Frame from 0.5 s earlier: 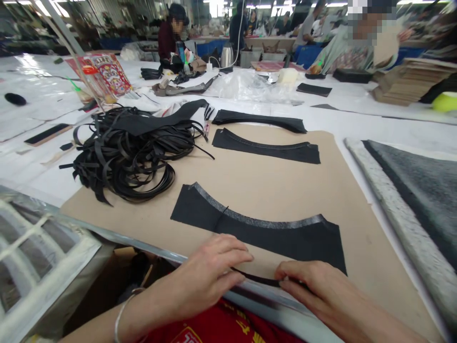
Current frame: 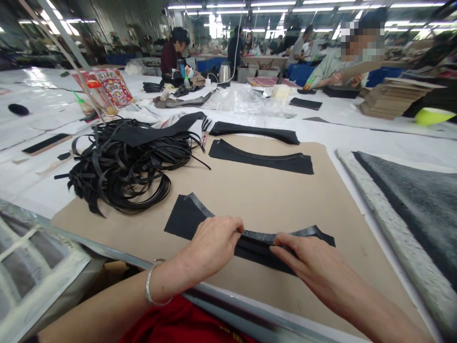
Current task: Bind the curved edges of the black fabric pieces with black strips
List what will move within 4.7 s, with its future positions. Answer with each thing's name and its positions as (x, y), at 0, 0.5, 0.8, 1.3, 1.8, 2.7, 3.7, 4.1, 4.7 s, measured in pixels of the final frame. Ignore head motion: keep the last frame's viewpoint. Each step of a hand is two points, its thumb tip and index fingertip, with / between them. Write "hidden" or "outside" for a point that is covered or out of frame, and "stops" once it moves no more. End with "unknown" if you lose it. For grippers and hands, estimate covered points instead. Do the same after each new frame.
thin black strip: (256, 243) (261, 209) (252, 237) (250, 237) (247, 235) stops
left hand: (237, 233)/(243, 239) (243, 196)/(239, 204) (237, 229)/(237, 231) (235, 228)/(237, 231) (230, 226)/(235, 230) (232, 223)/(232, 229) (233, 223)/(235, 221) (241, 247)/(260, 245) (240, 247)/(272, 241)
right hand: (277, 245)/(281, 258) (275, 217)/(278, 228) (269, 238)/(275, 253) (267, 236)/(272, 249) (262, 234)/(268, 247) (261, 231)/(266, 244) (262, 235)/(267, 241) unknown

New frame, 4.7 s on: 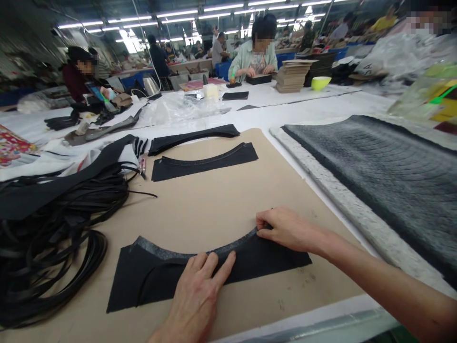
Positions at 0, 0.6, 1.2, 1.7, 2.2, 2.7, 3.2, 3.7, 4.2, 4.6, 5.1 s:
thin black strip: (207, 259) (211, 259) (210, 259) (213, 260) (197, 268) (198, 264) (189, 267) (183, 269) (181, 266) (180, 264) (176, 266)
left hand: (204, 281)/(234, 253) (207, 280)/(236, 254) (212, 276)/(236, 254) (221, 283)/(227, 256) (155, 261)/(159, 258) (154, 264)/(160, 264) (156, 262)/(157, 255) (140, 254)/(141, 250) (143, 251)/(138, 247) (130, 253)/(135, 248) (125, 254)/(125, 252)
right hand: (262, 231)/(263, 233) (272, 223)/(275, 222) (274, 218)/(277, 220) (258, 225)/(260, 218) (222, 268)/(201, 261) (224, 267)/(198, 265) (198, 277)/(170, 269) (184, 280)/(159, 269) (184, 277)/(159, 268) stops

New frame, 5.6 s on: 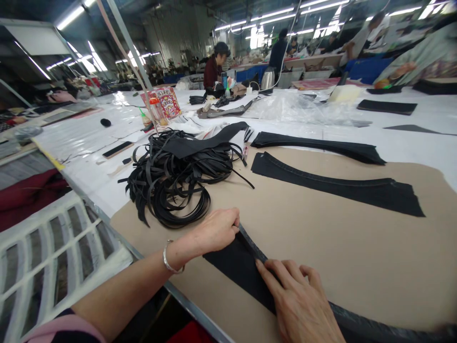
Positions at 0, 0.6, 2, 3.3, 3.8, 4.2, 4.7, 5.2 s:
thin black strip: (287, 283) (287, 282) (273, 276) (245, 266) hidden hidden hidden hidden
curved black fabric piece: (277, 294) (277, 294) (277, 294) (259, 281) (262, 284) (265, 286) (269, 290) (275, 294)
left hand: (235, 228)/(236, 229) (234, 222)/(236, 225) (219, 230)/(232, 228) (217, 234)/(221, 233) (214, 238)/(222, 232) unknown
right hand: (277, 293)/(258, 263) (279, 293)/(258, 262) (262, 268)/(252, 257) (231, 230)/(230, 232) (227, 231)/(223, 226) unknown

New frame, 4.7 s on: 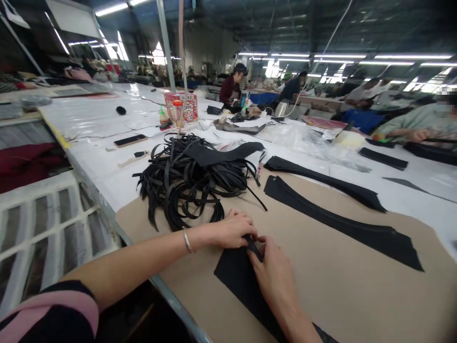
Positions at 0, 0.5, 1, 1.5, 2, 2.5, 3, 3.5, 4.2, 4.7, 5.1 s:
curved black fabric piece: (275, 324) (285, 329) (292, 332) (288, 325) (283, 319) (281, 318) (281, 320) (285, 327) outside outside outside
left hand: (248, 244)/(256, 242) (249, 243)/(251, 245) (241, 236)/(251, 247) (231, 243)/(245, 248) (230, 244)/(244, 246) (229, 245)/(242, 245) (228, 248)/(241, 245) (227, 248)/(240, 244) (255, 258)/(266, 265) (256, 259)/(269, 270) (252, 264)/(269, 273)
right hand: (254, 248)/(257, 242) (260, 253)/(254, 252) (260, 263)/(249, 253) (258, 264)/(248, 247) (254, 261)/(246, 238) (253, 258)/(244, 236) (253, 258)/(243, 236) (257, 259)/(254, 235) (273, 279)/(269, 274) (275, 281)/(270, 277) (283, 292)/(275, 288)

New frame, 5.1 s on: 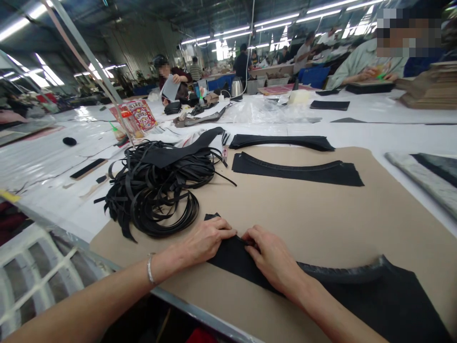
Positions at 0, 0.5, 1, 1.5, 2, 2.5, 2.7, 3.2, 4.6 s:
curved black fabric piece: (280, 279) (286, 283) (291, 285) (294, 293) (300, 295) (307, 303) (304, 309) (307, 315) (306, 320)
left hand: (222, 235)/(238, 237) (224, 244)/(245, 244) (230, 247)/(252, 244) (235, 258)/(259, 255) (268, 267)/(279, 268) (263, 281)/(280, 270) (261, 278)/(276, 268) (279, 281)/(291, 280) (256, 294)/(273, 282)
right hand: (251, 247)/(244, 246) (264, 255)/(255, 257) (276, 263)/(268, 265) (283, 269)/(277, 273) (289, 274)/(284, 274) (304, 283)/(299, 286) (302, 291)/(296, 291) (302, 290)/(298, 292) (303, 296)/(302, 300)

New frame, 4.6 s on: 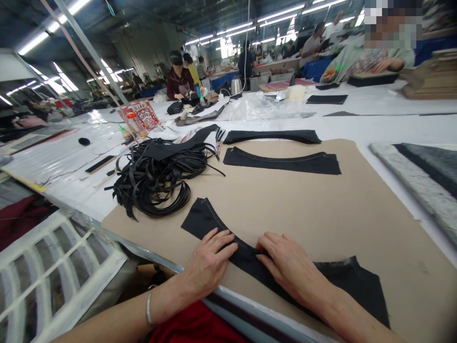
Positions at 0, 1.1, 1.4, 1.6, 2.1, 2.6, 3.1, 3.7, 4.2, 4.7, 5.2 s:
curved black fabric piece: (260, 270) (264, 276) (265, 276) (267, 279) (270, 281) (272, 283) (275, 285) (277, 288) (279, 286) (283, 290) (285, 293)
left hand: (225, 253)/(240, 245) (250, 248)/(261, 255) (244, 264)/(262, 256) (241, 264)/(259, 257) (270, 268)/(283, 267) (273, 268)/(285, 272) (276, 271)/(291, 279) (275, 284)/(293, 278) (296, 285)/(310, 283) (296, 285)/(315, 296) (307, 296)/(321, 299)
right hand: (260, 254)/(260, 257) (272, 262)/(268, 263) (275, 264)/(270, 267) (277, 269)/(275, 270) (287, 276)/(285, 271) (303, 281)/(297, 278) (308, 285)/(302, 288) (317, 294)/(308, 298) (318, 298)/(315, 290) (335, 307)/(331, 301) (350, 315)/(341, 307)

